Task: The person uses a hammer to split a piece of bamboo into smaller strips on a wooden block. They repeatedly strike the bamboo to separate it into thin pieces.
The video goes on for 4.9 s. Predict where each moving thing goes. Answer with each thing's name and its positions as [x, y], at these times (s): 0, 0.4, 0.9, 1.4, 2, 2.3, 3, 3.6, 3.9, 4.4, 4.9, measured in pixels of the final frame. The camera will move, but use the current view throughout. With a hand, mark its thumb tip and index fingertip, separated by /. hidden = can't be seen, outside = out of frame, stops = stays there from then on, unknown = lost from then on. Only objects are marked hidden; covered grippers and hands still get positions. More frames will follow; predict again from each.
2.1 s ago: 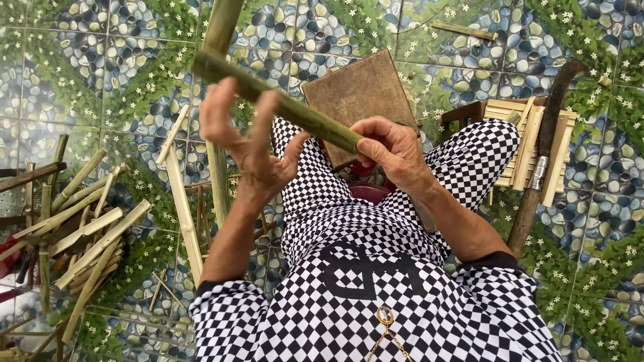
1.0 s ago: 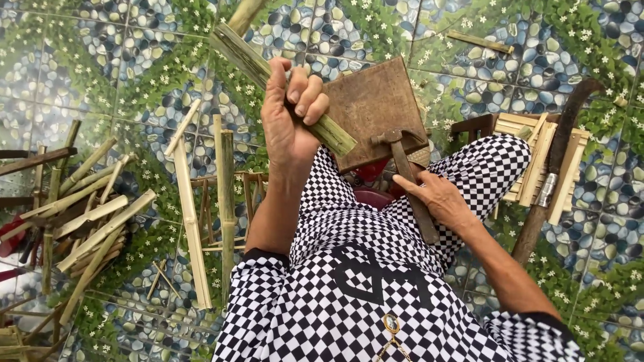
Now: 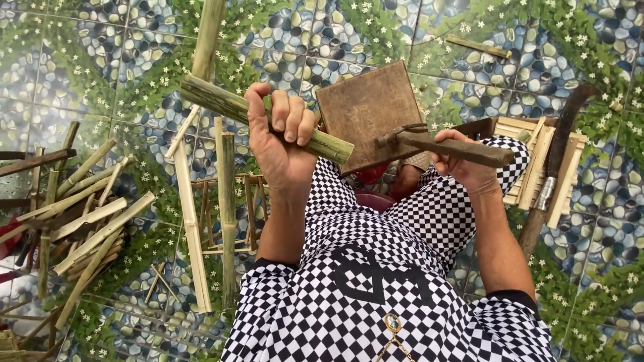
L-shaped green bamboo piece: [240, 109] [220, 125] [216, 134] [213, 167] [233, 183] [246, 183] [272, 149] [275, 138] [289, 140] [234, 121] [242, 112]
claw hammer with wooden handle: [443, 147] [436, 140] [462, 132] [501, 213] [495, 203] [505, 187] [493, 130] [495, 154] [486, 180] [391, 175] [386, 153]
left hand: [252, 94]/[265, 88] [234, 113]/[247, 96] [224, 119]/[233, 98] [256, 144]/[272, 133] [293, 162]/[315, 154] [310, 168]/[336, 162] [331, 158]/[351, 164] [320, 143]/[344, 152] [336, 147]/[358, 153] [256, 121]/[286, 129] [254, 108]/[283, 108]
right hand: [468, 141]/[436, 137] [416, 147]/[423, 131] [437, 121]/[442, 132] [504, 248]/[482, 236] [501, 236]/[470, 221] [524, 220]/[480, 207] [495, 130]/[463, 151] [473, 182]/[454, 183] [460, 211]/[451, 208] [383, 181]/[382, 175] [370, 161]/[376, 164]

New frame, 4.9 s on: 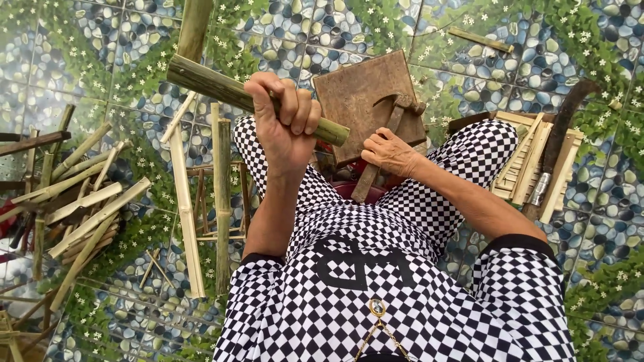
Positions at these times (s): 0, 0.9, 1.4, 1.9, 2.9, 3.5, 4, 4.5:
L-shaped green bamboo piece: [233, 94] [267, 89] [265, 84] [283, 78] [287, 65] [287, 65] [284, 78] [284, 96]
claw hammer with wooden handle: [382, 144] [381, 155] [386, 142] [410, 138] [365, 133] [368, 132] [376, 128] [366, 143]
left hand: [246, 90]/[276, 91] [270, 70]/[282, 65] [265, 66]/[280, 76] [282, 61]/[295, 74] [292, 52]/[302, 66] [292, 51]/[301, 70] [285, 60]/[297, 73] [284, 82]/[295, 89]
right hand: [365, 152]/[372, 155] [346, 115]/[348, 97] [361, 166]/[388, 156] [390, 151]/[401, 139] [367, 153]/[375, 137] [372, 152]/[376, 142] [372, 150]/[378, 141] [361, 160]/[371, 149]

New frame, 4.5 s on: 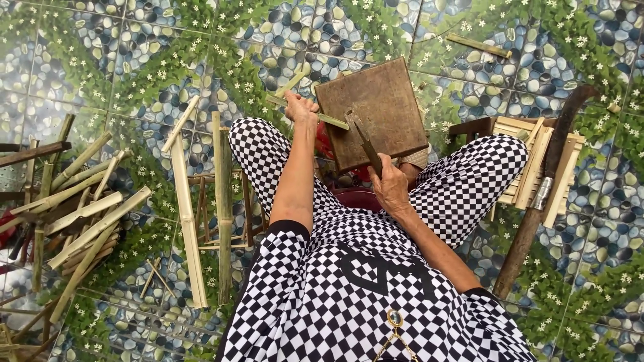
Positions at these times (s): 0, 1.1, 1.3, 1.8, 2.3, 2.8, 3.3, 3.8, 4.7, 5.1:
L-shaped green bamboo piece: [287, 105] [288, 106] [289, 105] [266, 88] [245, 99] [254, 88] [253, 87] [250, 91] [286, 96] [311, 108]
claw hammer with wooden handle: [370, 151] [379, 139] [372, 139] [404, 153] [406, 151] [425, 158] [409, 174] [419, 170] [395, 102] [399, 95]
left hand: [287, 90]/[298, 97] [287, 91]/[298, 98] [285, 91]/[297, 97] [247, 70]/[270, 79] [225, 90]/[255, 98] [247, 79]/[276, 88] [241, 78]/[272, 85] [241, 80]/[269, 91] [267, 84]/[294, 82] [308, 106]/[313, 108]
right hand: [367, 168]/[376, 157] [371, 162]/[377, 155] [363, 162]/[370, 156] [407, 172]/[416, 160] [410, 171]/[415, 157] [430, 190]/[413, 189] [416, 202]/[400, 200] [425, 200]/[410, 201] [366, 136]/[374, 119] [375, 122]/[382, 107]

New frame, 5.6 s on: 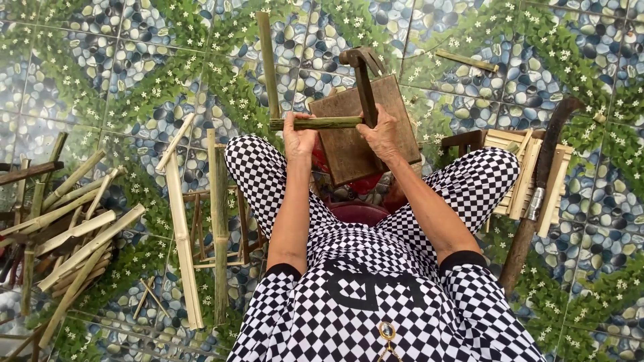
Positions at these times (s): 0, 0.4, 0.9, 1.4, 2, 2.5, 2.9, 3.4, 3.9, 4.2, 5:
claw hammer with wooden handle: [367, 101] [390, 146] [380, 151] [382, 156] [390, 147] [385, 145] [386, 144] [390, 144] [398, 143] [393, 141] [379, 145]
right hand: [359, 127]/[362, 116] [382, 163]/[387, 165] [374, 169]/[382, 170] [372, 164]/[376, 175] [380, 157]/[383, 164] [376, 158]/[385, 168] [377, 157]/[386, 166] [381, 156]/[391, 167] [387, 153]/[393, 163] [389, 158]/[394, 157] [381, 165]/[390, 162]

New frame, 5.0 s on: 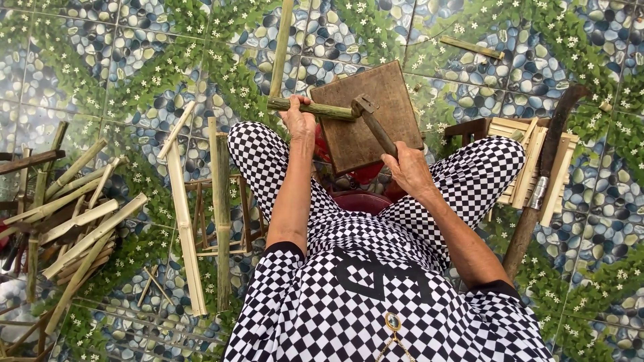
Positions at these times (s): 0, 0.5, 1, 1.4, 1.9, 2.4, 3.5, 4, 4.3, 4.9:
L-shaped green bamboo piece: [301, 108] [302, 108] [290, 106] [287, 100] [290, 98] [274, 96] [264, 126] stops
claw hammer with wooden handle: [381, 136] [380, 141] [407, 166] [410, 180] [407, 182] [405, 183] [346, 136] [343, 135] [337, 129] [346, 138]
left hand: [293, 93]/[288, 97] [294, 93]/[289, 97] [284, 95]/[274, 100] [277, 91]/[280, 93] [277, 87]/[282, 90] [260, 86]/[259, 84] [246, 116]/[255, 121] stops
right hand: [383, 156]/[392, 154] [381, 161]/[389, 160] [397, 172]/[397, 188] [403, 187]/[406, 194] [396, 189]/[401, 193] [394, 190]/[397, 192] [347, 153]/[352, 141] [347, 153]/[351, 137] [344, 147]/[347, 131] [350, 155]/[356, 146]

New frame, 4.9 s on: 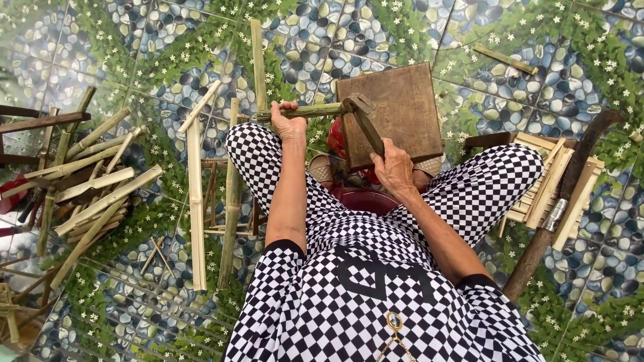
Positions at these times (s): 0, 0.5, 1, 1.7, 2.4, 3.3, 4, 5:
L-shaped green bamboo piece: [288, 113] [286, 113] [287, 112] [286, 113] [314, 86] [338, 69] [340, 66] [393, 104]
claw hammer with wooden handle: [371, 136] [365, 123] [377, 135] [386, 135] [448, 146] [442, 149] [477, 165] [477, 165]
left hand: [272, 100]/[280, 107] [273, 99]/[282, 107] [273, 98]/[280, 106] [271, 100]/[279, 107] [296, 68]/[309, 72] [314, 52]/[325, 60] [319, 49]/[331, 58] [359, 122]/[353, 103]
right hand: [373, 154]/[380, 145] [368, 140]/[374, 128] [375, 152]/[385, 146] [376, 154]/[384, 152] [401, 157]/[410, 157] [400, 170]/[410, 171] [434, 153]/[436, 150] [399, 103]/[404, 97]

